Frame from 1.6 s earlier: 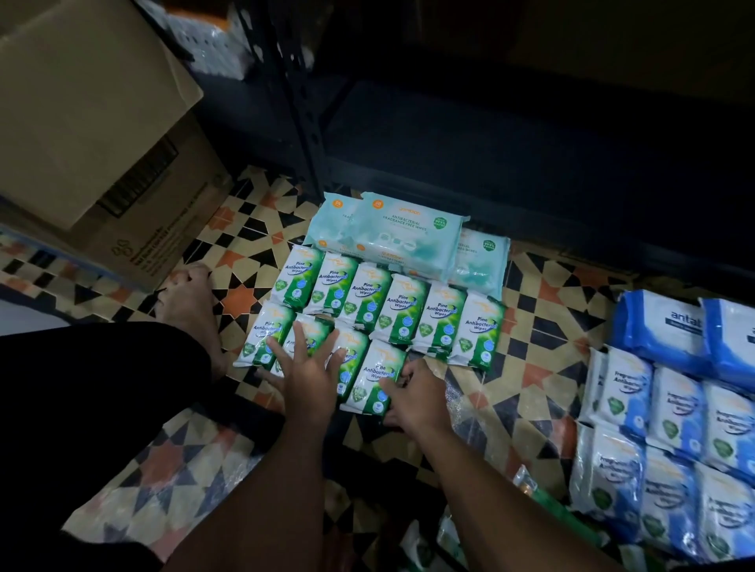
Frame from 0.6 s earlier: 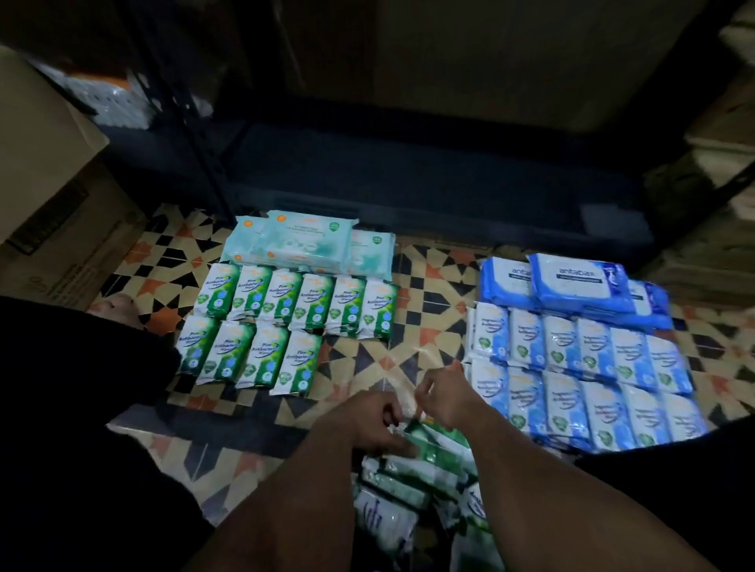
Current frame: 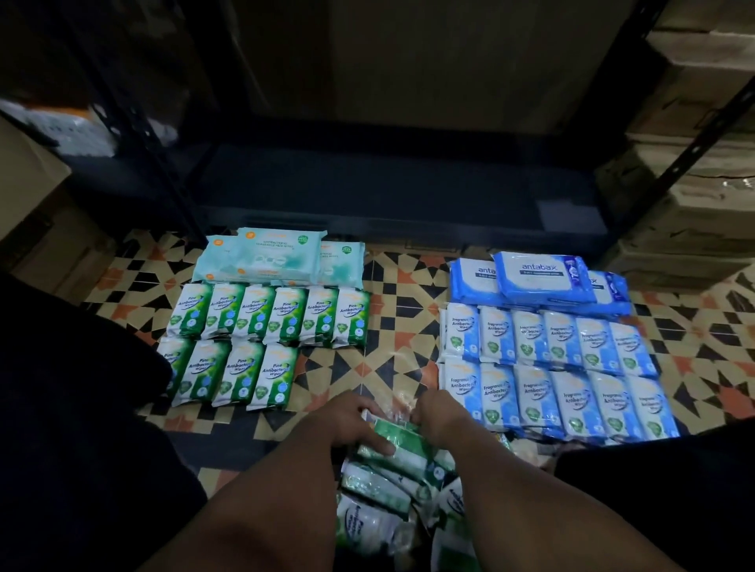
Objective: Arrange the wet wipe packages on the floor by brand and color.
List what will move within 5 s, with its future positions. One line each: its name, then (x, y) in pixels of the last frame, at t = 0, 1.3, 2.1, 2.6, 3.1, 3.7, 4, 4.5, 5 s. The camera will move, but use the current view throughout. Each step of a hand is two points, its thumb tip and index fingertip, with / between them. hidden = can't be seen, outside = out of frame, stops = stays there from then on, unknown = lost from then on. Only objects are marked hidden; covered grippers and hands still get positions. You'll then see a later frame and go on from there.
green wet wipe pack: (393, 456) (351, 384) (315, 368) stops
green wet wipe pack: (407, 438) (404, 377) (368, 390) (345, 373) (340, 367) (343, 375) (343, 375) (343, 375) hidden
green wet wipe pack: (375, 487) (375, 487) (375, 487) (375, 487) (375, 487) (375, 487) (369, 489) (359, 397) (347, 377)
green wet wipe pack: hidden (391, 480) (391, 480) (391, 480) (391, 480) (393, 477) (398, 472) (413, 379) (403, 390)
left hand: (398, 456)/(387, 424) (359, 371)/(373, 381) (316, 369)/(301, 356) (315, 366)/(298, 349) (317, 366)/(295, 346) (352, 478)/(369, 443) (349, 495)/(361, 448) (359, 399)/(354, 384) (360, 387)/(346, 352)
right hand: (421, 392)/(417, 376) (385, 350)/(383, 373) (363, 387)/(378, 378) (351, 376)/(365, 372) (347, 373)/(369, 365) (396, 487)/(395, 459) (396, 489)/(403, 457) (414, 376)/(407, 381) (406, 384)/(405, 383)

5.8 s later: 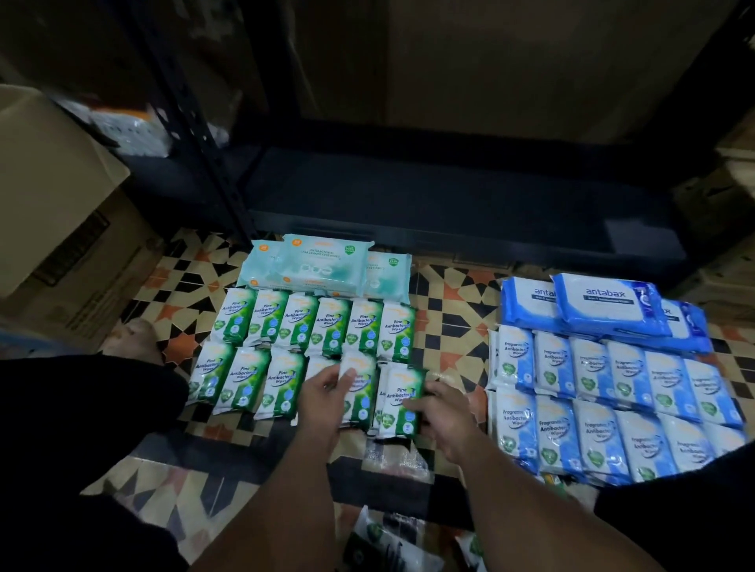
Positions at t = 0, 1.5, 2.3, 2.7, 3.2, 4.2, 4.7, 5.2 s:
green wet wipe pack: (389, 550) (400, 560) (374, 495) (360, 409) (281, 371) (286, 378) (274, 390) (274, 390)
green wet wipe pack: hidden (498, 557) (458, 491) (417, 412) (345, 384) (313, 388) stops
left hand: (351, 370)/(342, 366) outside/(402, 530) (371, 499)/(375, 478) (363, 409)/(361, 385) (272, 360)/(260, 351) (272, 381)/(278, 355) (418, 418)/(424, 422) outside/(477, 528)
right hand: (402, 409)/(409, 393) (491, 552)/(473, 527) (440, 470)/(446, 465) (437, 405)/(438, 392) (355, 386)/(368, 379) (323, 389)/(328, 381) (449, 451)/(445, 454) (550, 477)/(549, 463)

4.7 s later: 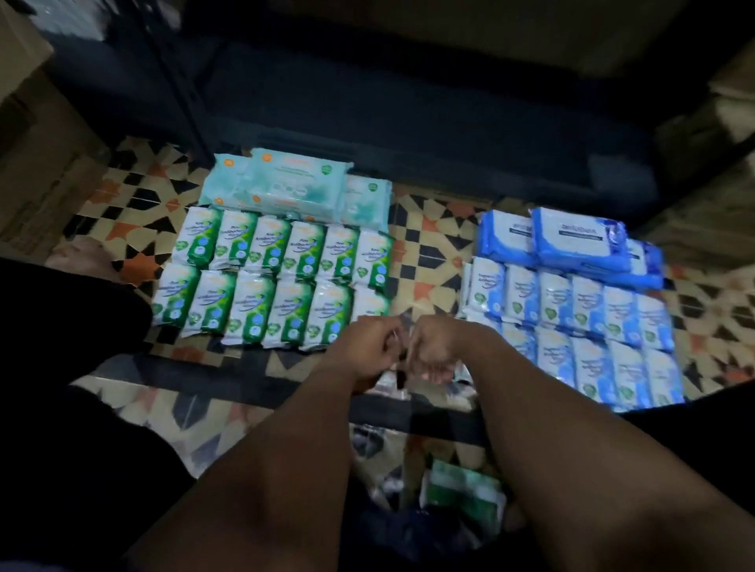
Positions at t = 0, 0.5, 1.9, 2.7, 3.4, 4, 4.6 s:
green wet wipe pack: (464, 495) (473, 499) (384, 351) (238, 295) (175, 280) (174, 288) (174, 288)
green wet wipe pack: hidden (506, 445) (449, 387) (312, 312) (206, 299) (215, 292) (215, 292)
left hand: (395, 342)/(400, 346) (453, 484)/(442, 438) (403, 321)/(415, 355) (238, 283)/(224, 262) (166, 288)/(161, 280) (228, 280)/(162, 260) (257, 356)/(246, 270)
right hand: (423, 371)/(419, 375) (512, 395)/(512, 384) (447, 363)/(433, 360) (310, 304)/(335, 283) (225, 291)/(234, 267) (310, 303)/(364, 271) (276, 335)/(330, 269)

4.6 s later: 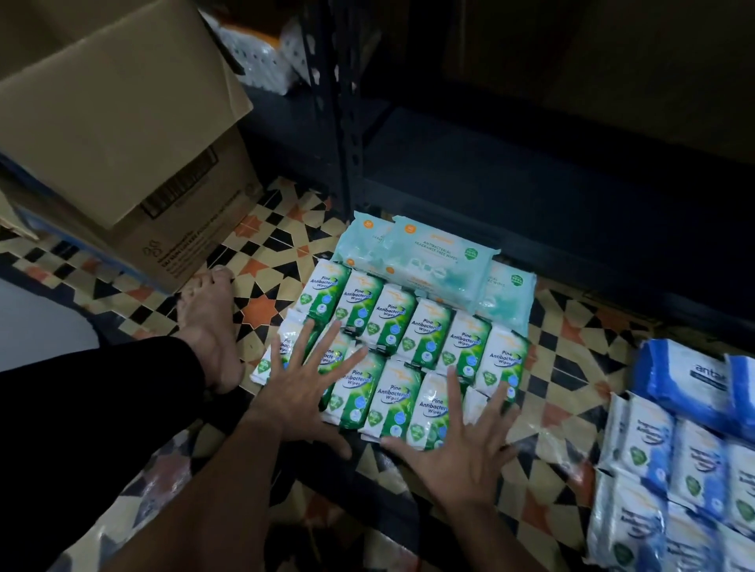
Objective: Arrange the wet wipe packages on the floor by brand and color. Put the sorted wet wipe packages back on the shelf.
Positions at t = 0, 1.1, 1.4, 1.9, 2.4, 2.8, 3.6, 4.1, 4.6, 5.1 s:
stack of three blue Antabax packs: (743, 395) (743, 395) (743, 395) (743, 395) outside outside outside outside outside outside
left hand: (354, 452)/(362, 347) (372, 452)/(397, 335) (499, 433)/(499, 350) outside outside/(740, 363) outside outside outside outside unknown
right hand: (384, 440)/(455, 372) (393, 441)/(445, 363) (506, 417)/(545, 377) outside outside outside outside outside outside unknown

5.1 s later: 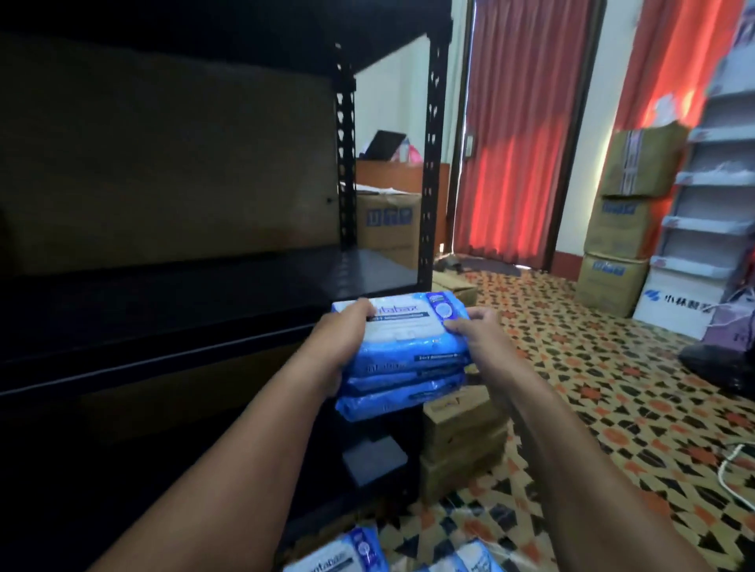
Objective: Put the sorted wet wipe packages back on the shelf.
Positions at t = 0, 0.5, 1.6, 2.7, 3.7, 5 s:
stack of three blue Antabax packs: (401, 351) (340, 250) (322, 250) (318, 243) stops
stack of two blue Antabax packs: (339, 557) (339, 557) (339, 557) (339, 557) (326, 566) (158, 265)
left hand: (380, 305)/(378, 325) (304, 200)/(314, 219) (313, 261)/(306, 219) (300, 443)/(299, 414) outside (135, 247)/(147, 258)
right hand: (446, 323)/(456, 317) (382, 182)/(388, 212) (341, 266)/(349, 222) (334, 393)/(346, 368) (360, 564)/(358, 531) (249, 248)/(277, 232)

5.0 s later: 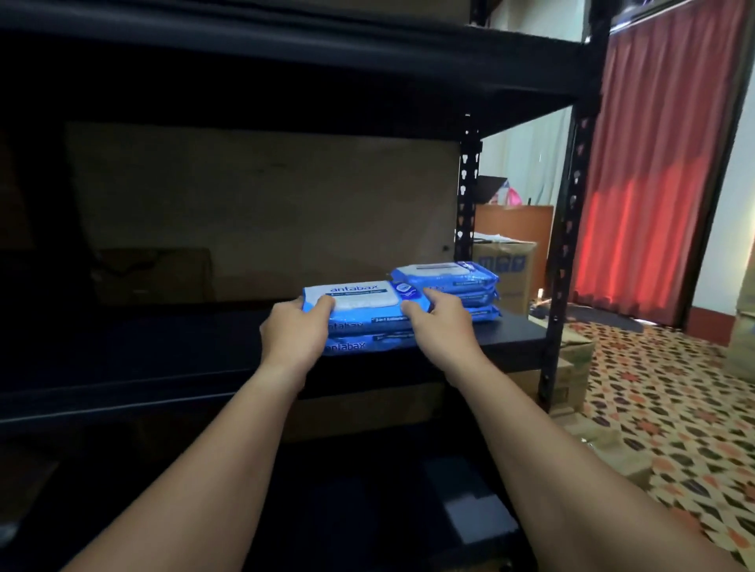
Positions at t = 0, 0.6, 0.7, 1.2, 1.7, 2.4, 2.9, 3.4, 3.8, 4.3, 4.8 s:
stack of three blue Antabax packs: (451, 290) (442, 291) (443, 292) (441, 285) (439, 276) (437, 275) (436, 275) (437, 272) (420, 272) (426, 278) (429, 278)
stack of two blue Antabax packs: (362, 314) (359, 301) (360, 296) (375, 274) (383, 263) (387, 260) (389, 246) (389, 246) (389, 246) (388, 258) (394, 254)
left hand: (325, 293)/(327, 301) (354, 329)/(340, 292) (353, 326)/(340, 290) (367, 313)/(357, 280) (374, 301)/(365, 274) (374, 294)/(367, 266) (416, 279)/(405, 247) (413, 270)/(411, 237) (393, 271)/(382, 251) (365, 261)/(329, 265) (384, 276)/(350, 270)
right hand: (406, 297)/(423, 283) (445, 312)/(458, 273) (453, 322)/(463, 274) (447, 312)/(456, 264) (445, 298)/(451, 257) (449, 293)/(456, 253) (450, 279)/(464, 249) (455, 274)/(468, 253) (430, 285)/(436, 252) (447, 291)/(475, 262) (461, 290)/(482, 262)

